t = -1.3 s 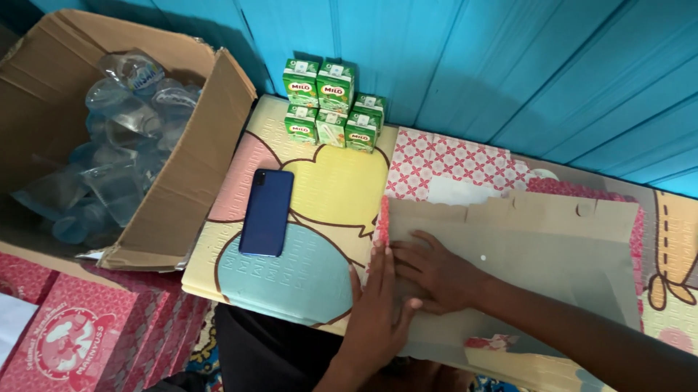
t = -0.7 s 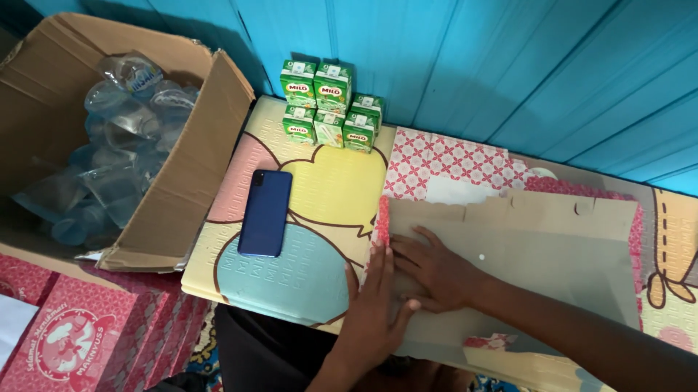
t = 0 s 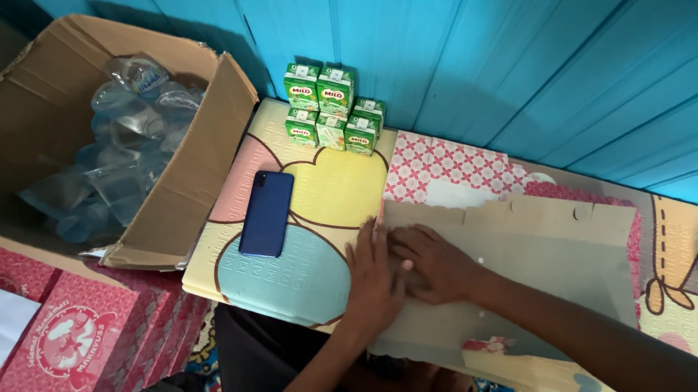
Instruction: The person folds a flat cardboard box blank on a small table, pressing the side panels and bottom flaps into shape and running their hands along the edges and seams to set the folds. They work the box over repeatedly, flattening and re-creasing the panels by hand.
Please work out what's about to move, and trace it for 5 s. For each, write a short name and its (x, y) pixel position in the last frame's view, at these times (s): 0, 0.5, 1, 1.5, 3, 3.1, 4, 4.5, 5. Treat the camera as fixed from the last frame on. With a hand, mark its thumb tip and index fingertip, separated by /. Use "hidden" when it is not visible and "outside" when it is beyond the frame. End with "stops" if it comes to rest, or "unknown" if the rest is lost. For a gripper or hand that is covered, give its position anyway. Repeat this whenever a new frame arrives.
left hand: (406, 270)/(383, 226) (420, 270)/(388, 223) (422, 261)/(393, 218) (417, 260)/(392, 216) (427, 266)/(393, 217) (426, 266)/(392, 219) (422, 285)/(390, 239) (421, 294)/(390, 246) (411, 323)/(384, 269)
right hand: (406, 284)/(386, 246) (407, 280)/(385, 228) (407, 282)/(384, 226) (405, 279)/(384, 227) (408, 273)/(388, 223) (407, 273)/(389, 223) (406, 274)/(389, 239) (406, 271)/(389, 245) (404, 268)/(389, 247)

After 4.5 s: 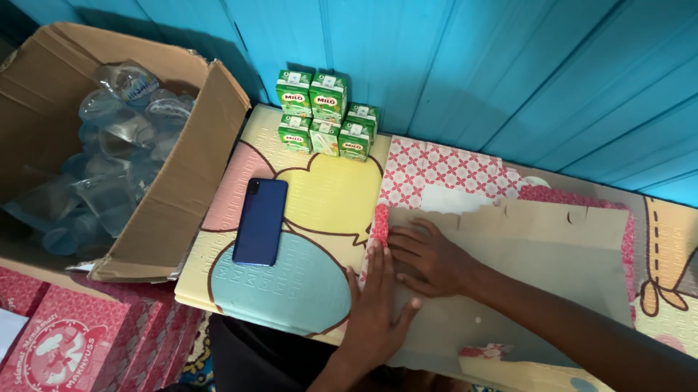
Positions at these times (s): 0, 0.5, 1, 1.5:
left hand: (418, 300)/(387, 253) (408, 330)/(381, 275) (400, 357)/(380, 307) (382, 362)/(381, 344)

